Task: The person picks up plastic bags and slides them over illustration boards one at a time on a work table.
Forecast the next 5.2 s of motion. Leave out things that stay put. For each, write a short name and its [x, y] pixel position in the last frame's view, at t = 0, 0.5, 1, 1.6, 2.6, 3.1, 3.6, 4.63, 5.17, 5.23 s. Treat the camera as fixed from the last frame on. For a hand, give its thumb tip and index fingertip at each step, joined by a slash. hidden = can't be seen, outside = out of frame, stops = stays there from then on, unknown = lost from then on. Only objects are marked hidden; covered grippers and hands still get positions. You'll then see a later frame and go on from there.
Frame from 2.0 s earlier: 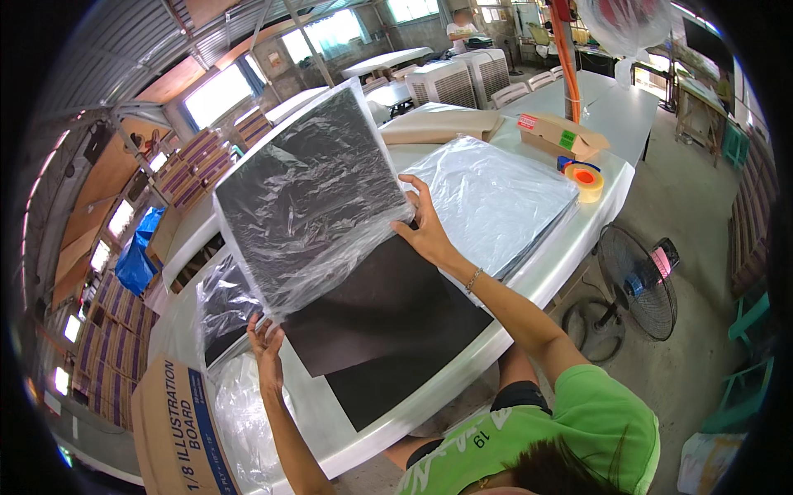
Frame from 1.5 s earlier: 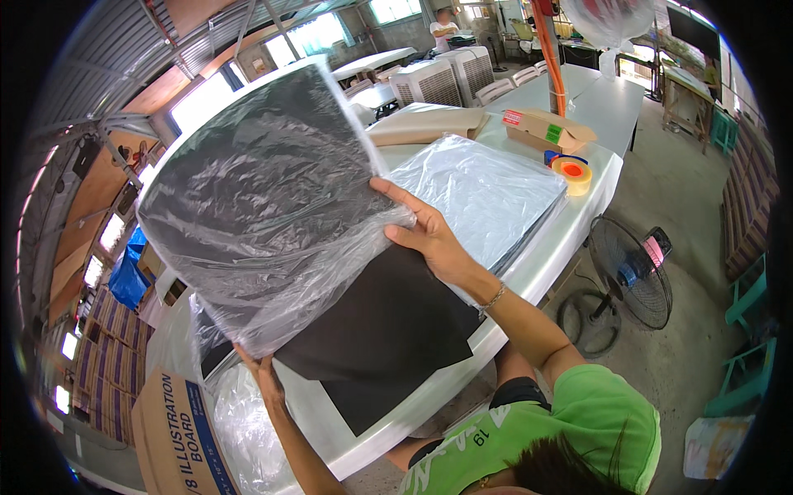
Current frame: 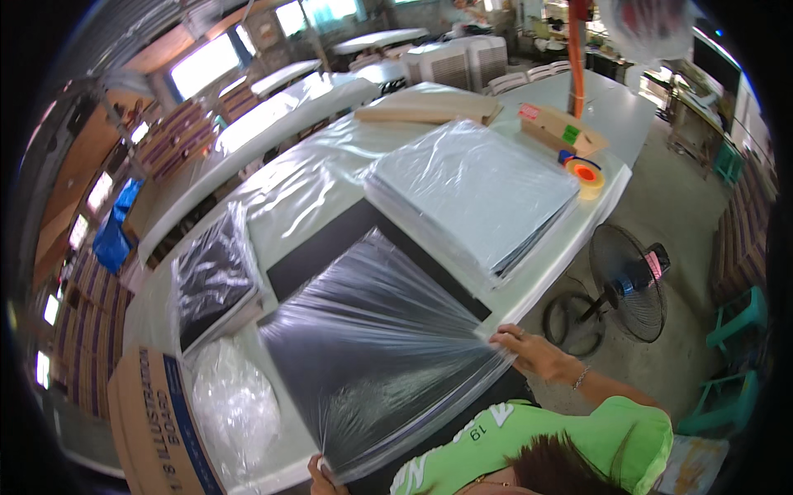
black illustration board: [378, 359] [380, 365] [379, 357] [381, 361] [370, 356] [386, 256] [469, 174] [480, 182] [471, 194] [471, 194]
clear plastic bag: [378, 353] [380, 365] [379, 357] [381, 361] [370, 356] [386, 256] [469, 174] [480, 182] [471, 194] [471, 194]
left hand: [327, 466]/[319, 455] [337, 487]/[327, 475] outside/[337, 487] outside/[351, 493] [352, 471]/[341, 465] [383, 400]/[360, 385] [463, 259]/[442, 248] [333, 379]/[323, 361] [246, 452]/[235, 450] [239, 448]/[227, 445]
right hand: [518, 361]/[495, 342] [529, 374]/[519, 364] [530, 373]/[526, 370] [536, 381]/[532, 378] [493, 364]/[485, 350] [524, 279]/[520, 260] [570, 179]/[573, 172] [577, 201]/[578, 194] [450, 201]/[441, 189] [414, 229]/[404, 222]

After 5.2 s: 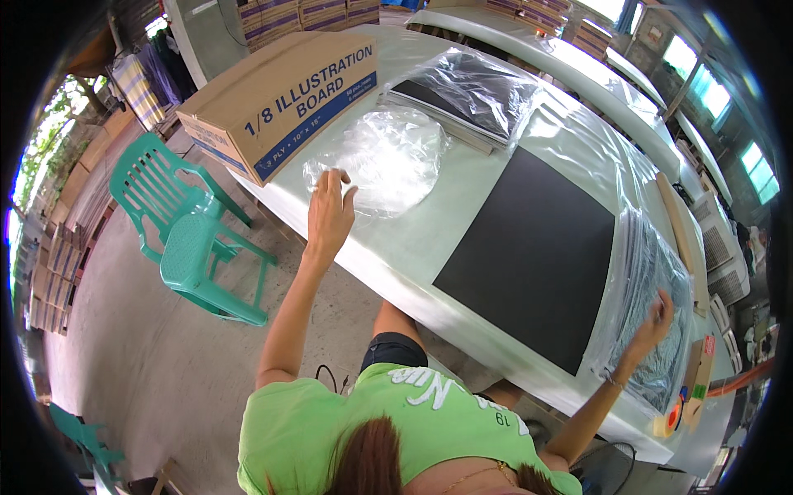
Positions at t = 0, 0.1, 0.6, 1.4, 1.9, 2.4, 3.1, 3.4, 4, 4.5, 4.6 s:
clear plastic bag: hidden hidden [382, 163] [393, 159] [378, 165] [380, 166] [398, 216] [432, 242] [420, 224] [461, 228] [468, 234]
left hand: [350, 191]/[346, 179] [351, 183]/[348, 169] [372, 181]/[369, 154] [356, 166]/[360, 160] [332, 177]/[327, 165] [327, 180]/[333, 180] [386, 191]/[405, 199] [466, 185]/[492, 191] [356, 59]/[364, 74] [335, 147]/[385, 174] [368, 180]/[400, 196]
right hand: [657, 302]/[662, 291] [636, 281]/[637, 270] [518, 288]/[513, 277] [531, 313]/[533, 304] [540, 316]/[541, 304] [539, 314]/[540, 301] [452, 281]/[454, 231] [385, 272]/[387, 217] [522, 220]/[500, 223] [554, 228]/[538, 218] [556, 229]/[540, 221]

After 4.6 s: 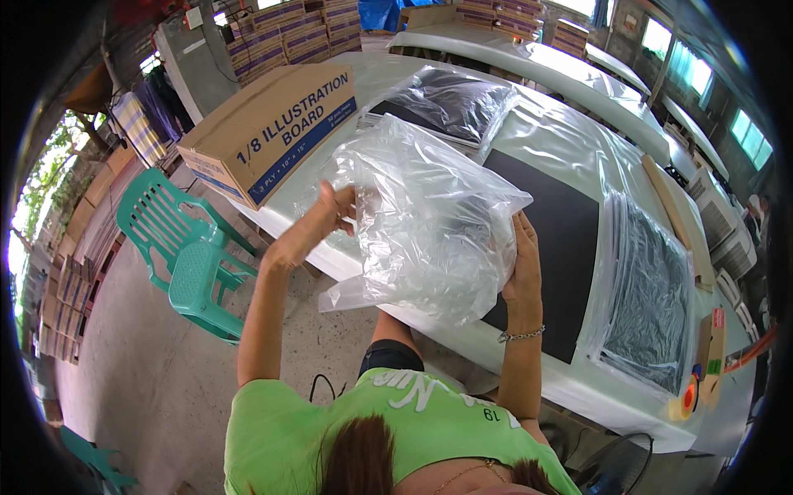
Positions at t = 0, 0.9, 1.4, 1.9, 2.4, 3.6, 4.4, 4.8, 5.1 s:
clear plastic bag: [428, 225] [455, 236] [502, 271] [522, 312] [518, 314] [460, 312] [417, 292] [422, 281] [433, 290]
left hand: [326, 184]/[366, 200] [490, 255]/[487, 223] [444, 231]/[446, 225] [399, 287]/[421, 274] [458, 230]/[473, 220] [526, 271]/[520, 275] [496, 294]/[493, 290] [498, 302]/[500, 293] [488, 272]/[490, 270]
right hand: [514, 210]/[497, 205] [476, 239]/[484, 221] [608, 257]/[599, 253] [642, 322]/[634, 316] [632, 376]/[629, 366] [522, 299]/[563, 274] [520, 299]/[543, 277] [505, 308]/[506, 290] [535, 301]/[547, 296]

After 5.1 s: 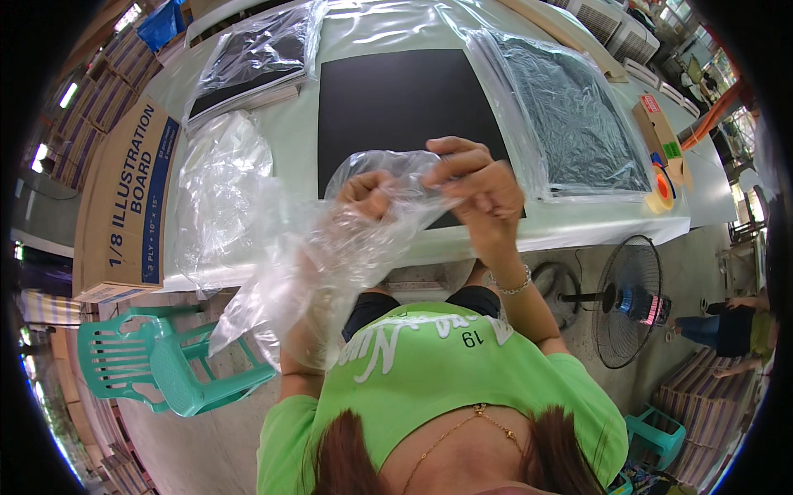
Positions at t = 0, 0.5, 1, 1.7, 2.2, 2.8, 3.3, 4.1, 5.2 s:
black and white illustration board: [409, 124] [409, 124] [409, 124] [409, 124] [409, 124] [409, 124] [409, 124] [413, 144] [380, 35]
clear plastic bag: [328, 254] [372, 183] [409, 255] [381, 210] [453, 205] [455, 192] [422, 251] [430, 250] hidden
left hand: [373, 194]/[376, 187] [351, 146]/[337, 122] [352, 149]/[371, 145] [241, 164]/[292, 141] [238, 240]/[274, 217] [247, 230]/[274, 194] [293, 271]/[295, 250] [325, 266]/[319, 221] unknown
right hand: [441, 198]/[451, 184] [486, 158]/[479, 155] [513, 208]/[489, 202] [513, 223]/[474, 210] [581, 171]/[554, 152] [608, 183]/[582, 163] [533, 240]/[535, 222] [546, 236]/[539, 195] unknown

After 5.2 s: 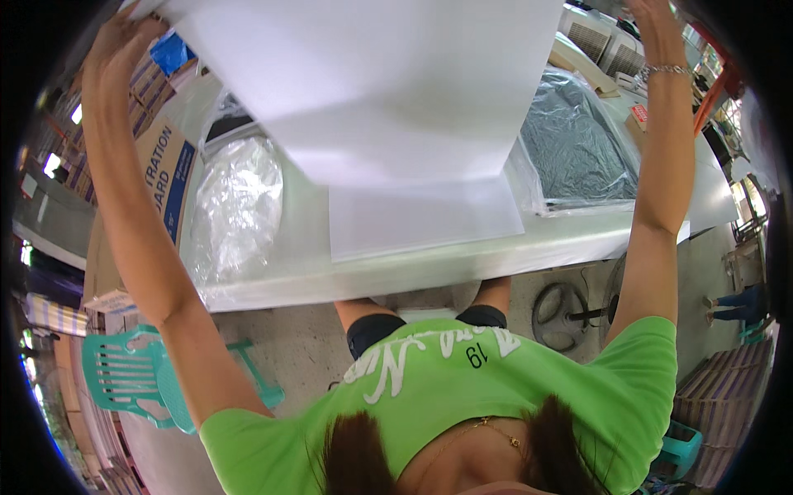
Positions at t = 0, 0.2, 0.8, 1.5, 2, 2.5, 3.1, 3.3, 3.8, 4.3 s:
black and white illustration board: [378, 68] [365, 78] [390, 51] [398, 57] [402, 127] [406, 203] [410, 223] [412, 223] [412, 226] [458, 162]
clear plastic bag: [161, 10] outside outside [387, 22] [389, 70] [405, 176] [411, 220] [413, 225] [412, 228] [456, 163]
left hand: [147, 20]/[154, 14] [127, 13]/[142, 2] [129, 31]/outside [272, 157]/[270, 132] [279, 170]/[270, 149] [298, 267]/[297, 253] [324, 341]/[325, 328] [325, 349]/[326, 343] [333, 340]/[319, 325] [384, 269]/[360, 251]

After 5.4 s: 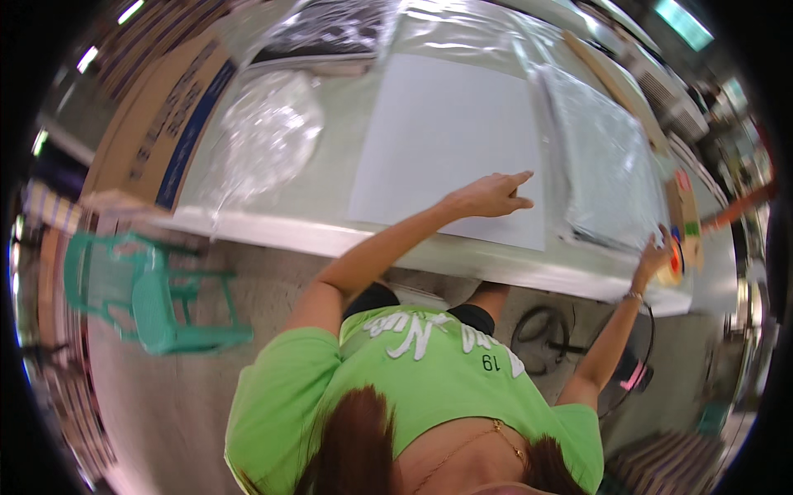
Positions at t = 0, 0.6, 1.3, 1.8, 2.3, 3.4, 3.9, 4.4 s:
clear plastic bag: [266, 136] [257, 145] [257, 149] [252, 148] [245, 147] [254, 149] [262, 149] [277, 156]
left hand: [529, 208]/[526, 174] [247, 164]/[247, 151] [264, 157]/[263, 149] [245, 157]/[244, 149] [238, 167]/[237, 163] [285, 176]/[272, 158] [285, 175]/[276, 155] [261, 153]/[247, 136]
right hand: [654, 237]/[662, 228] [351, 155]/[336, 150] [280, 223]/[267, 219] [274, 224]/[261, 209] [263, 159]/[249, 144] [260, 162]/[254, 149] [278, 174]/[276, 166] [334, 219]/[335, 218]

